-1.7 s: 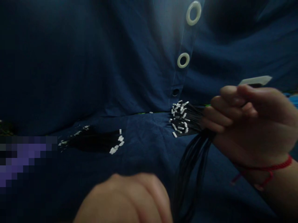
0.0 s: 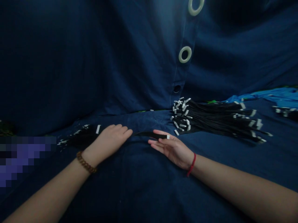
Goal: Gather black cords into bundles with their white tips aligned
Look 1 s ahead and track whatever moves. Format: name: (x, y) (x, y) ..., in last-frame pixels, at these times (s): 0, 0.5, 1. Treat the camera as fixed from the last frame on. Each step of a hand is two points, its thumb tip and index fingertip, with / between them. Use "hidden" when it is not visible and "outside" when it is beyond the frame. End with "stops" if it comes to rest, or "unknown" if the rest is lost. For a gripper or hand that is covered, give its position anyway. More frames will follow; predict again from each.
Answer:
black cord bundle with white tips: (137, 134) (145, 159) (137, 149)
left hand: (125, 135)/(130, 135) (146, 172)/(135, 164) (135, 152)/(127, 148)
right hand: (159, 141)/(154, 133) (154, 161)/(149, 153) (156, 147)/(155, 147)

